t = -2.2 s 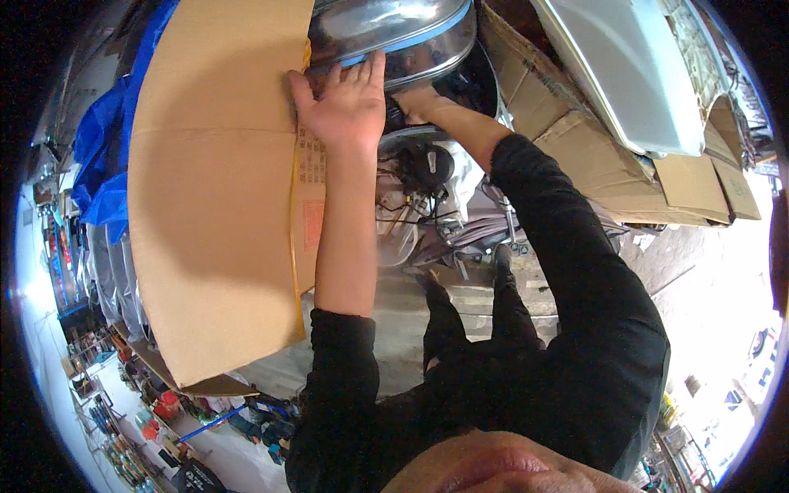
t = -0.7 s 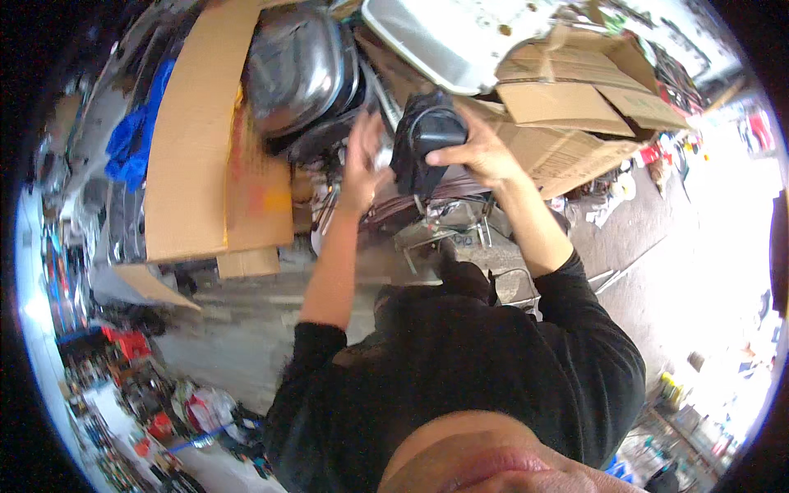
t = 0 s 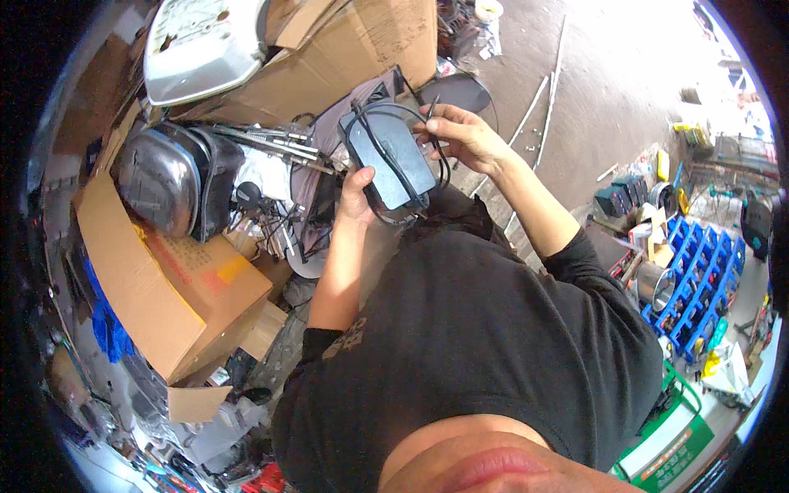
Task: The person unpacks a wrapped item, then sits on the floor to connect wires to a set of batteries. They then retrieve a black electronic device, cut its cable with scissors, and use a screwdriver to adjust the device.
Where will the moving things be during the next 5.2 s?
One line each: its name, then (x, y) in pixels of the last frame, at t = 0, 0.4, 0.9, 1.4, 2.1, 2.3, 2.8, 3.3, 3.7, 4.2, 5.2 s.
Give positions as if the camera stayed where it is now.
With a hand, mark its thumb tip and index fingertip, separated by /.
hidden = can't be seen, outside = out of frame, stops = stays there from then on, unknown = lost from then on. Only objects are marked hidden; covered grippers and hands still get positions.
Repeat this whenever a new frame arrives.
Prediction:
black battery charger with cable and yellow label: (387, 158) (464, 127) (562, 89) (576, 17) outside outside hidden hidden hidden hidden hidden
left hand: (368, 170)/(385, 144) (451, 138)/(454, 122) (563, 93)/(549, 86) (573, 7)/(571, 12) unknown
right hand: (430, 123)/(419, 113) (499, 117)/(487, 111) (579, 102)/(563, 86) (587, 16)/(582, 18) unknown

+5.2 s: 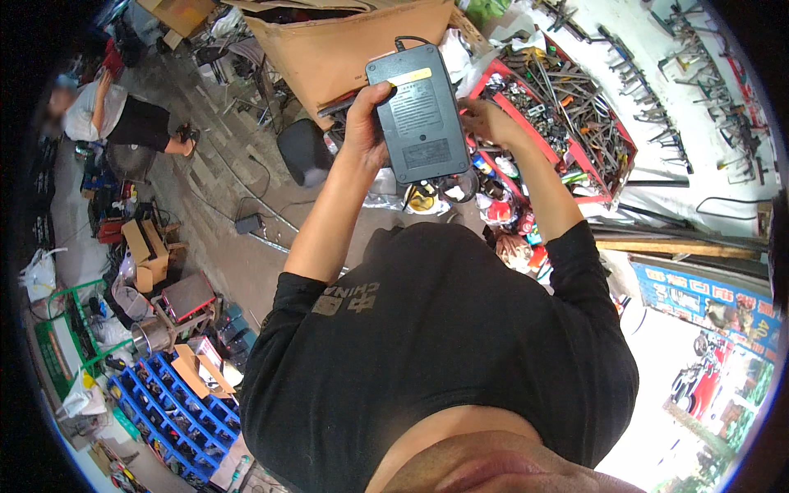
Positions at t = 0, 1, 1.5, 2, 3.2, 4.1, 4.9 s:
black battery charger with cable and yellow label: (417, 115) (412, 147) (410, 159) (419, 154) (437, 159) (441, 166) (451, 162)
left hand: (381, 87)/(407, 77) (370, 102)/(396, 95) (372, 112)/(396, 113) (384, 107)/(405, 108) (408, 111)/(424, 116) (423, 124)/(432, 128) (432, 115)/(445, 124)
right hand: (457, 121)/(451, 114) (415, 111)/(412, 92) (410, 114)/(409, 104) (418, 112)/(419, 100) (442, 117)/(438, 107) (451, 131)/(445, 121) (461, 128)/(459, 115)

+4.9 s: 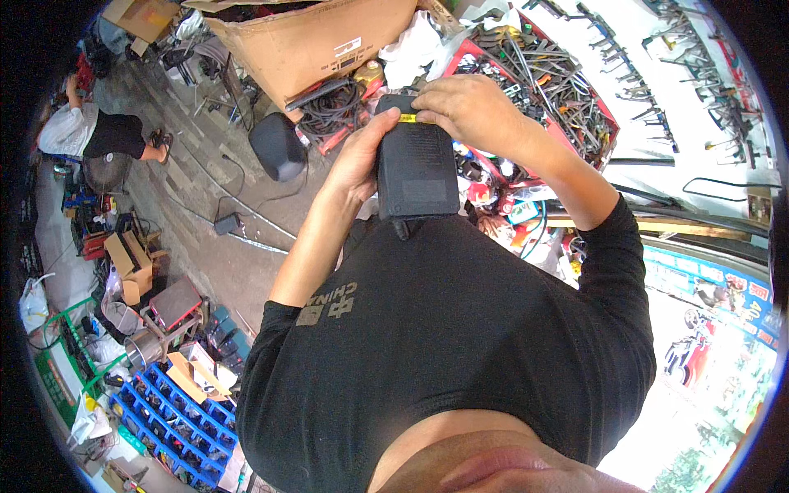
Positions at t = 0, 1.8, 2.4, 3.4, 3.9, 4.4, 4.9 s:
black battery charger with cable and yellow label: (415, 157) (409, 163) (388, 137) (384, 130) (383, 128) (373, 110) (375, 105)
left hand: (391, 108)/(408, 115) (383, 113)/(413, 122) (358, 97)/(374, 95) (351, 91)/(361, 91) (368, 99)/(355, 92) (358, 90)/(340, 84) (367, 91)/(340, 80)
right hand: (424, 119)/(422, 105) (418, 126)/(422, 98) (415, 156)/(410, 140) (423, 152)/(414, 139) (421, 164)/(419, 153) (417, 151)/(416, 134) (421, 144)/(421, 132)

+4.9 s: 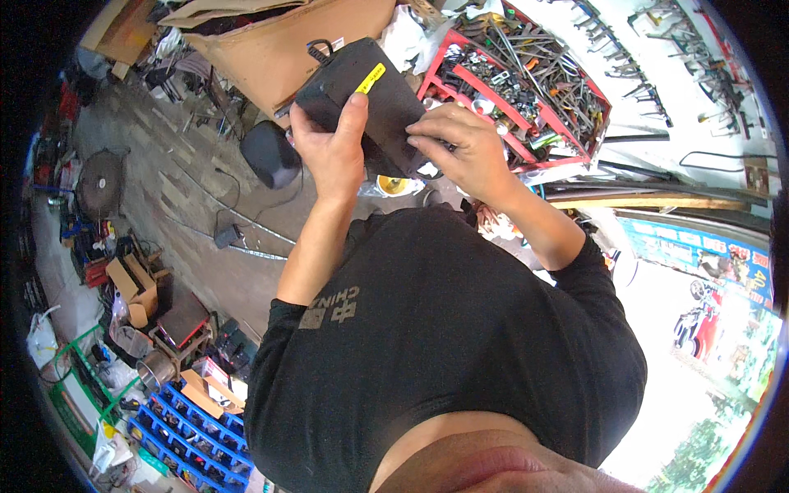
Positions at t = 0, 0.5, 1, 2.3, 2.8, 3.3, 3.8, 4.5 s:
black battery charger with cable and yellow label: (366, 107) (370, 104) (377, 102) (390, 103) (435, 74) (469, 64) (479, 71) (452, 72)
long screwdriver with brown handle: hidden hidden hidden hidden hidden (592, 99) (592, 99) (549, 125)
left hand: (357, 93)/(328, 85) (361, 90)/(333, 82) (381, 93)/(340, 79) (363, 83)/(349, 72) (428, 62)/(401, 49) (465, 53)/(442, 36) (497, 91)/(460, 60) (458, 87)/(435, 62)
right hand: (417, 142)/(416, 131) (424, 139)/(427, 130) (431, 133)/(433, 123) (430, 125)/(435, 96) (470, 98)/(465, 70) (499, 92)/(489, 64) (518, 101)/(511, 81) (523, 113)/(520, 112)

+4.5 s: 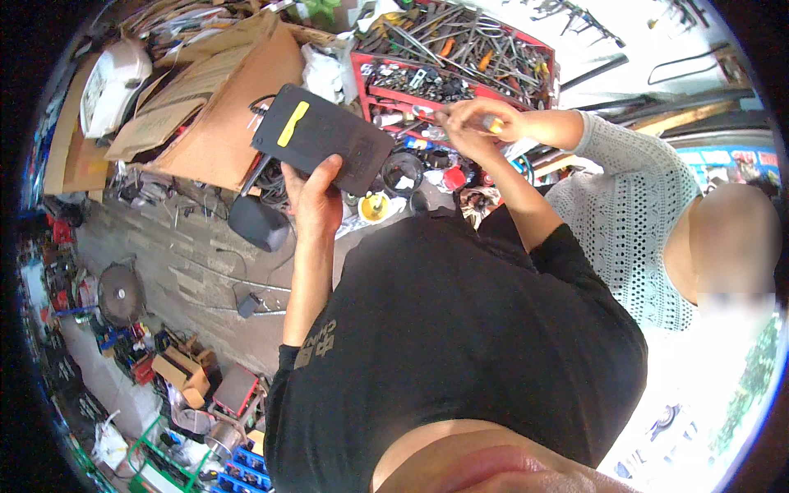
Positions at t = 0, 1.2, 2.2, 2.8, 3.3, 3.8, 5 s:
black battery charger with cable and yellow label: (323, 139) (368, 112) (351, 117) (298, 109) (238, 156) (242, 158) (254, 132)
silver metal scissors: hidden (483, 31) (475, 51) (474, 56) (289, 170) (282, 176) (336, 139)
long screwdriver with brown handle: (471, 122) (488, 58) hidden hidden hidden hidden hidden
left hand: (331, 156)/(307, 134) (380, 124)/(357, 110) (361, 123)/(341, 113) (293, 122)/(279, 110) (227, 162)/(223, 153) (247, 156)/(223, 153) (238, 139)/(234, 129)
right hand: (442, 119)/(441, 117) (478, 71)/(481, 76) (488, 56)/(491, 55) (475, 68)/(483, 38) (368, 162)/(316, 127) (344, 143)/(332, 118) (389, 159)/(364, 116)

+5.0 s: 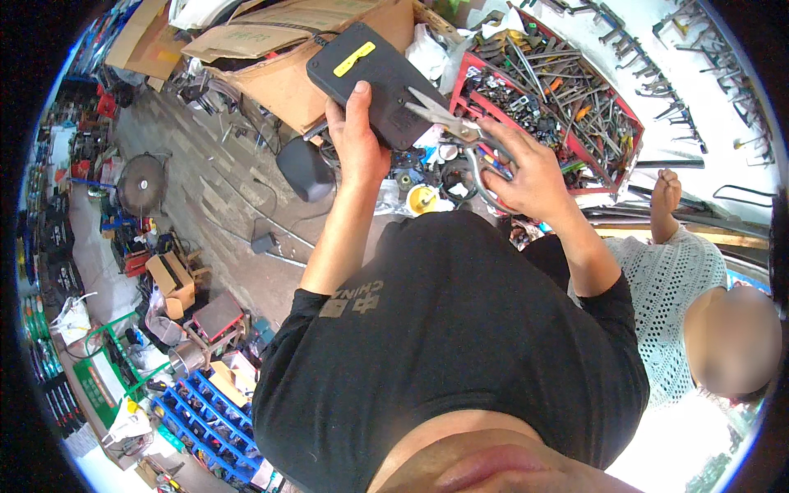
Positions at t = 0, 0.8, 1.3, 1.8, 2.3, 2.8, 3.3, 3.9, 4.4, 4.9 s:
black battery charger with cable and yellow label: (376, 86) (377, 97) (420, 91) (436, 85) (456, 82) (461, 86) (466, 93) (411, 148) (277, 220) (152, 331)
silver metal scissors: (469, 133) (588, 110) (613, 105) (613, 105) (613, 105) (613, 105) (613, 105) hidden hidden hidden
long screwdriver with brown handle: hidden hidden hidden hidden hidden hidden hidden hidden (419, 107) (208, 176)
left hand: (361, 85)/(353, 74) (364, 91)/(364, 84) (414, 88)/(395, 84) (434, 82)/(410, 81) (473, 81)/(437, 77) (462, 81)/(438, 78) (455, 88)/(439, 83) (392, 138)/(402, 132) (254, 222)/(272, 203) (146, 349)/(144, 327)
right hand: (490, 169)/(486, 121) (592, 112)/(601, 113) (441, 115)/(447, 56) (480, 100)/(479, 89) (500, 109)/(500, 104) (574, 65)/(570, 62) (593, 124)/(594, 121) (561, 108)/(560, 106) (414, 99)/(407, 99) (196, 173)/(203, 178)

